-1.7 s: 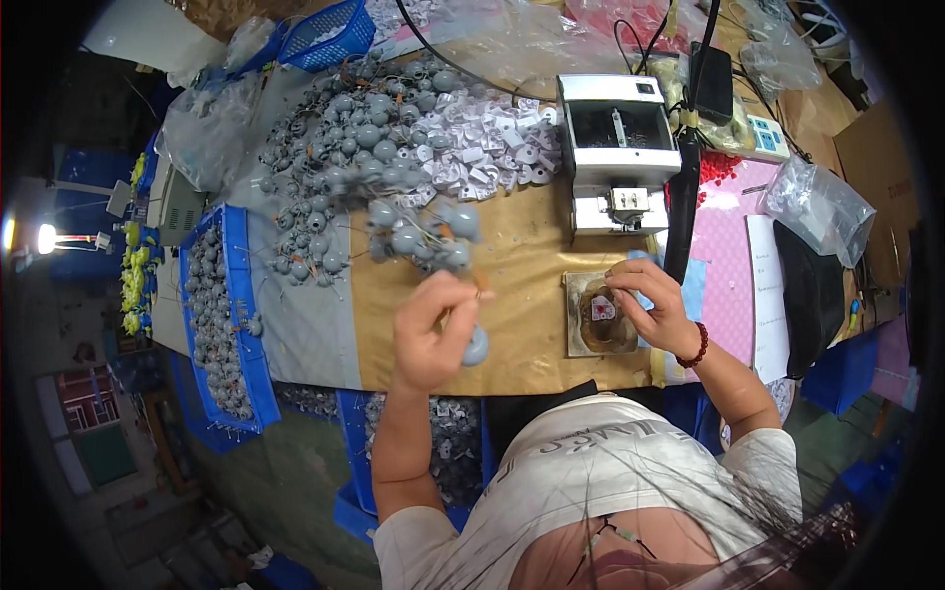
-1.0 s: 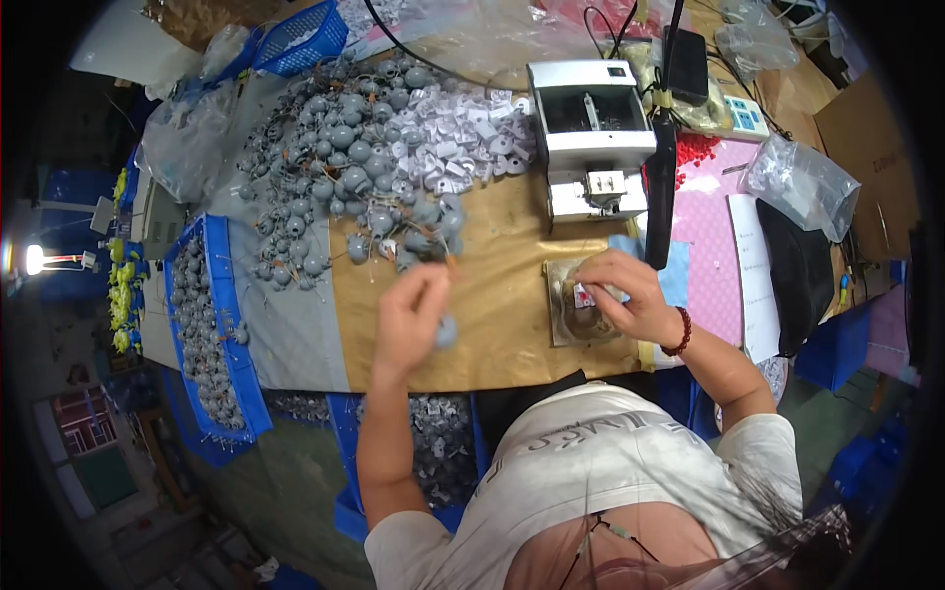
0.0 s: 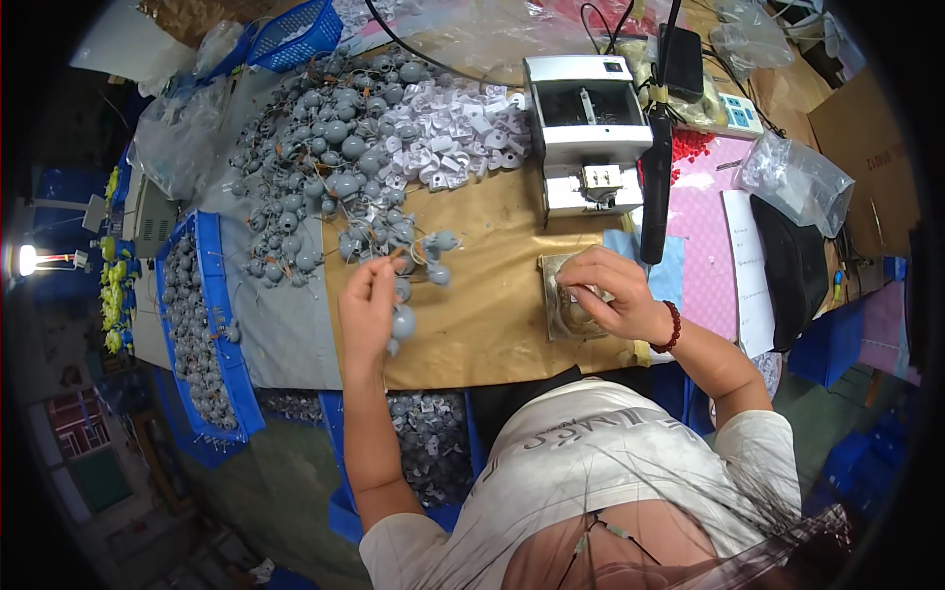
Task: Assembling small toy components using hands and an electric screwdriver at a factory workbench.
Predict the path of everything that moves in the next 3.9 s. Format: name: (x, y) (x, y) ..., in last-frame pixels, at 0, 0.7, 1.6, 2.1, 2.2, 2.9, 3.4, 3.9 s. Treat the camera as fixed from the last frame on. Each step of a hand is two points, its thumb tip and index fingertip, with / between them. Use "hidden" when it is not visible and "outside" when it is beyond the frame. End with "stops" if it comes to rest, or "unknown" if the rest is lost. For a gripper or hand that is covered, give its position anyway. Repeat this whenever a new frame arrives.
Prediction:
gray ball toy part with wire: (402, 322) (410, 339) (405, 319) (406, 321) (419, 322) (529, 329) (560, 338) hidden
tangled bunch of gray ball parts: (406, 246) (404, 255) (415, 263) (424, 195) (418, 226) (403, 257) stops
left hand: (397, 280)/(409, 277) (395, 292)/(404, 287) (391, 272)/(396, 274) (393, 280)/(396, 279) (405, 271)/(407, 268) (555, 325)/(540, 285) (572, 340)/(565, 318) (563, 327)/(569, 295)
right hand: (570, 294)/(564, 283) (445, 257)/(428, 243) (443, 251)/(431, 239) (444, 180)/(426, 163) (442, 191)/(425, 179) (578, 286)/(563, 278) (592, 310)/(578, 291) (597, 317)/(586, 302)

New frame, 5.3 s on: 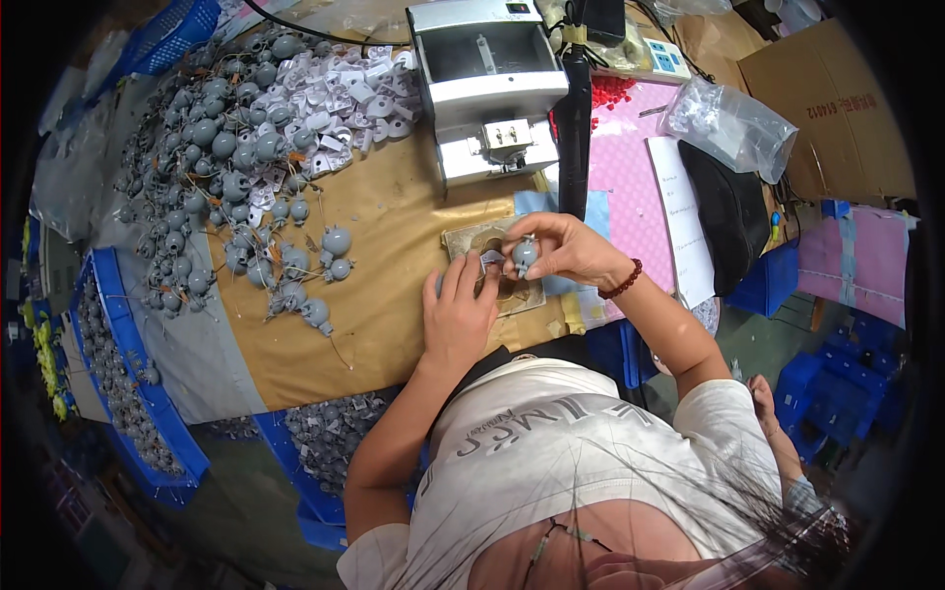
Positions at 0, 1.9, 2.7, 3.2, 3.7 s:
black electric screwdriver: (574, 140) (665, 98) (552, 125) (569, 187) (550, 209)
gray ball toy part with wire: (524, 257) (499, 259) (504, 262) (503, 263) hidden
left hand: (489, 301)/(490, 272) (490, 277)/(487, 247) (492, 274)/(491, 245) (492, 271)/(490, 245) (490, 274)/(482, 259)
right hand: (527, 274)/(514, 245) (545, 132)/(584, 50) (482, 186)/(489, 117) (496, 239)/(502, 159) (490, 261)/(512, 179)

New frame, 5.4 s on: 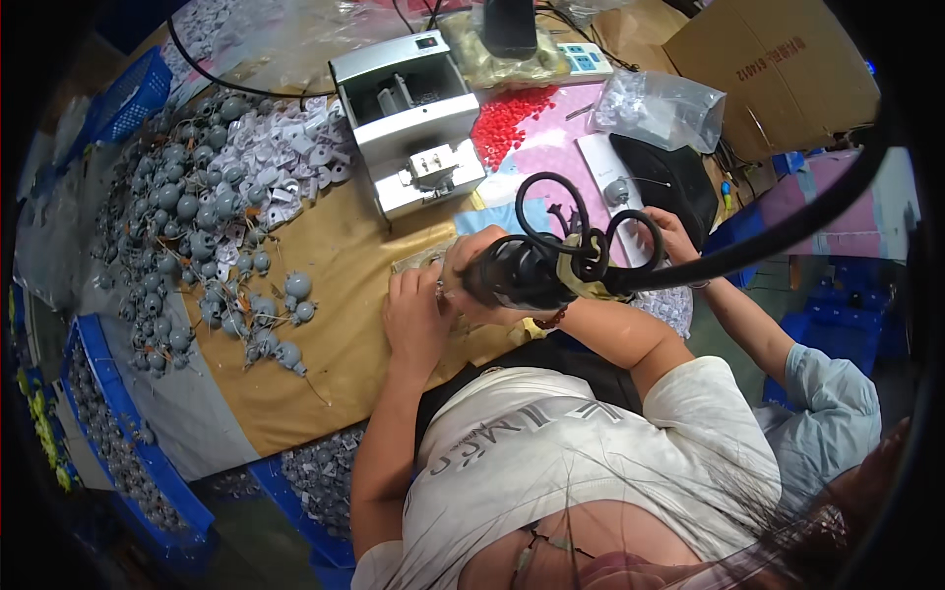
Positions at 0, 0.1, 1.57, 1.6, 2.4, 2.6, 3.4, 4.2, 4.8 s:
black electric screwdriver: (517, 273) (514, 275) (489, 135) stops
gray ball toy part with wire: (442, 291) (444, 291) (447, 286) (447, 286) (433, 291) (375, 456) hidden hidden hidden
left hand: (452, 299)/(441, 262) (451, 300)/(441, 263) (444, 298)/(435, 281) (444, 298)/(435, 281) (429, 318)/(424, 292) (377, 464)/(371, 435) (310, 223)/(303, 206) (415, 302)/(401, 271) (303, 345)/(292, 338)
right hand: (454, 307)/(452, 268) (453, 308)/(455, 278) (443, 269)/(440, 265) (443, 268)/(441, 265) (432, 239)/(427, 251) (516, 185)/(511, 202) (536, 167)/(531, 160) (455, 297)/(453, 288) (456, 299)/(445, 274)

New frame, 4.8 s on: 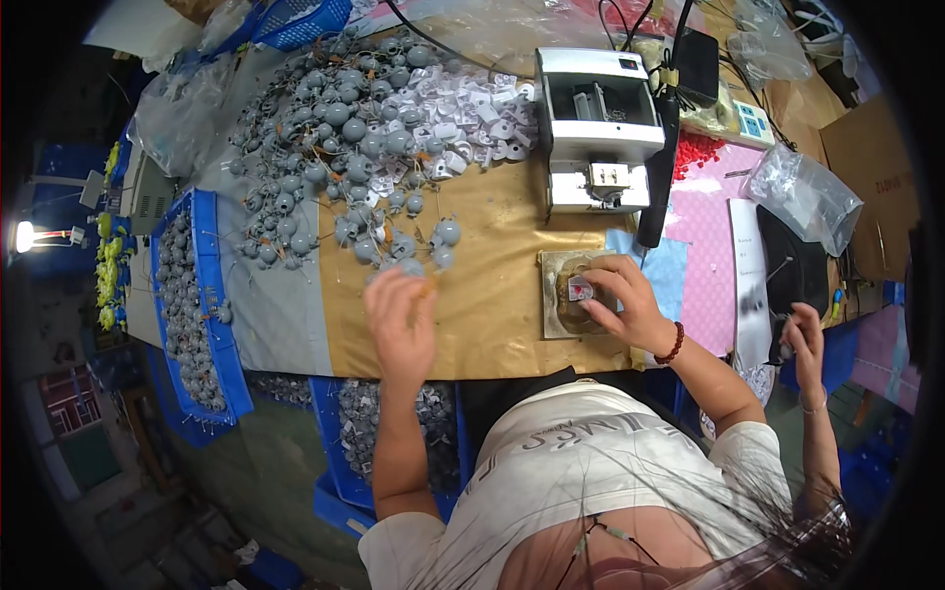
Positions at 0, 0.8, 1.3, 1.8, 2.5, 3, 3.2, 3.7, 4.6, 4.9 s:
black electric screwdriver: (660, 170) (660, 170) (660, 170) (660, 170) (660, 170) (660, 170) (660, 170) (749, 183) (653, 218) (661, 242)
gray ball toy part with wire: (409, 271) (551, 352) (591, 322) (626, 295) (591, 293) (583, 277) (583, 279) (583, 276) (582, 281) (583, 284)
left hand: (432, 294)/(425, 285) (562, 352)/(560, 333) (553, 323)/(560, 295) (566, 317)/(577, 291) (564, 318)/(575, 296) (574, 302)/(576, 278) (576, 300)/(578, 274) (575, 298)/(578, 273) (578, 299)/(576, 277) (577, 298)/(574, 281)
right hand: (584, 306)/(584, 280) (592, 309)/(576, 292) (594, 322)/(581, 298) (630, 303)/(626, 288) (593, 309)/(582, 277) (588, 288)/(585, 249) (623, 236)/(643, 194) (681, 170)/(727, 129) (595, 247)/(617, 181) (596, 264)/(619, 199)

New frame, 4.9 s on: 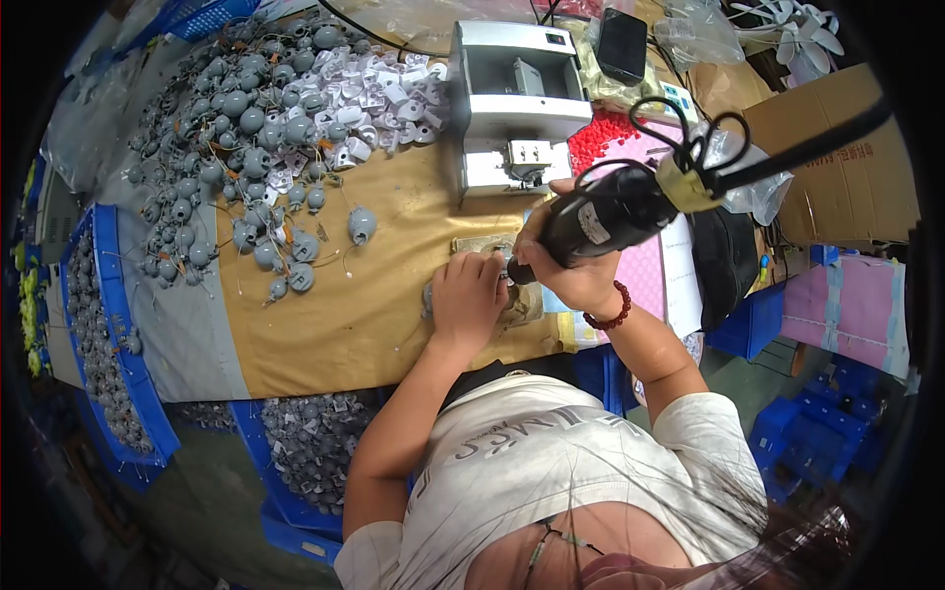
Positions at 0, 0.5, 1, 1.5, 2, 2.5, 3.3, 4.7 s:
black electric screwdriver: (605, 218) (603, 307) (612, 215) (619, 127) stops
gray ball toy part with wire: (505, 270) (508, 263) (505, 261) (504, 268) (503, 265) (426, 314) hidden hidden
gray ball toy part with wire: (362, 224) (362, 224) (362, 224) (362, 224) (362, 224) (362, 224) hidden (398, 208)
left hand: (499, 286)/(495, 267) (498, 288)/(501, 260) (497, 284)/(494, 258) (495, 291)/(493, 265) (493, 285)/(492, 263) (420, 341)/(415, 308) (394, 155)/(394, 130) (398, 230)/(387, 184)
right hand: (523, 247)/(550, 175) (529, 308)/(550, 273) (535, 240)/(554, 205) (563, 218)/(566, 194) (509, 224)/(507, 227) (553, 210)/(545, 214) (571, 205)/(564, 194) (516, 285)/(513, 264)

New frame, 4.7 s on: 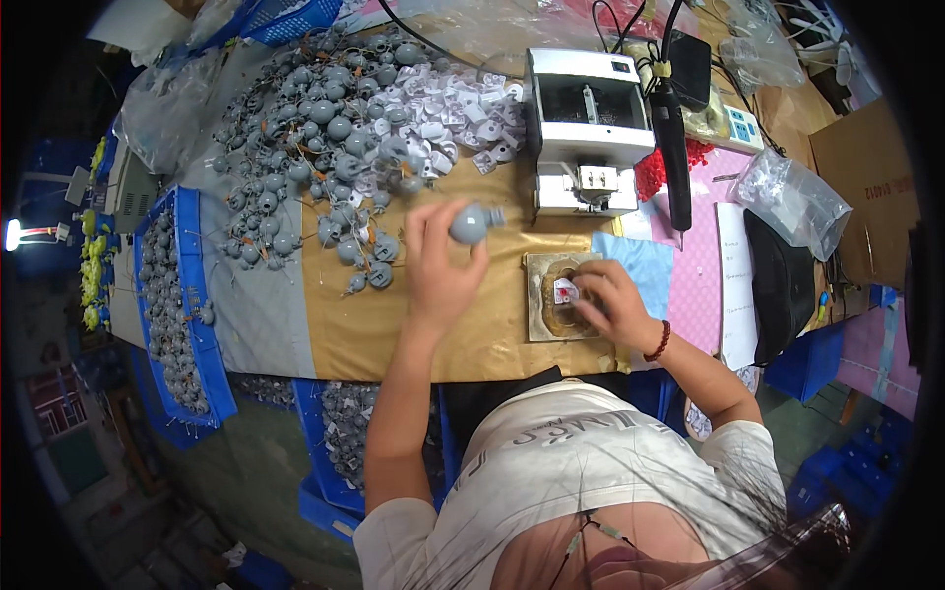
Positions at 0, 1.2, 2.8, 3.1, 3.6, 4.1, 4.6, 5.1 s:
gray ball toy part with wire: (471, 224) (459, 348) (532, 328) (567, 311) (617, 287) (577, 282) stops
left hand: (471, 242)/(462, 201) (447, 367)/(465, 338) (531, 349)/(543, 343) (539, 331)/(557, 301) (545, 325)/(562, 294) (549, 322)/(559, 297) (560, 310)/(566, 274) (559, 301)/(566, 277)
right hand: (578, 302)/(577, 282) (490, 320)/(461, 290) (580, 327)/(574, 311) (582, 327)/(573, 312) (618, 303)/(614, 283) (581, 292)/(577, 275) (566, 295)/(578, 261) (665, 171)/(690, 138)

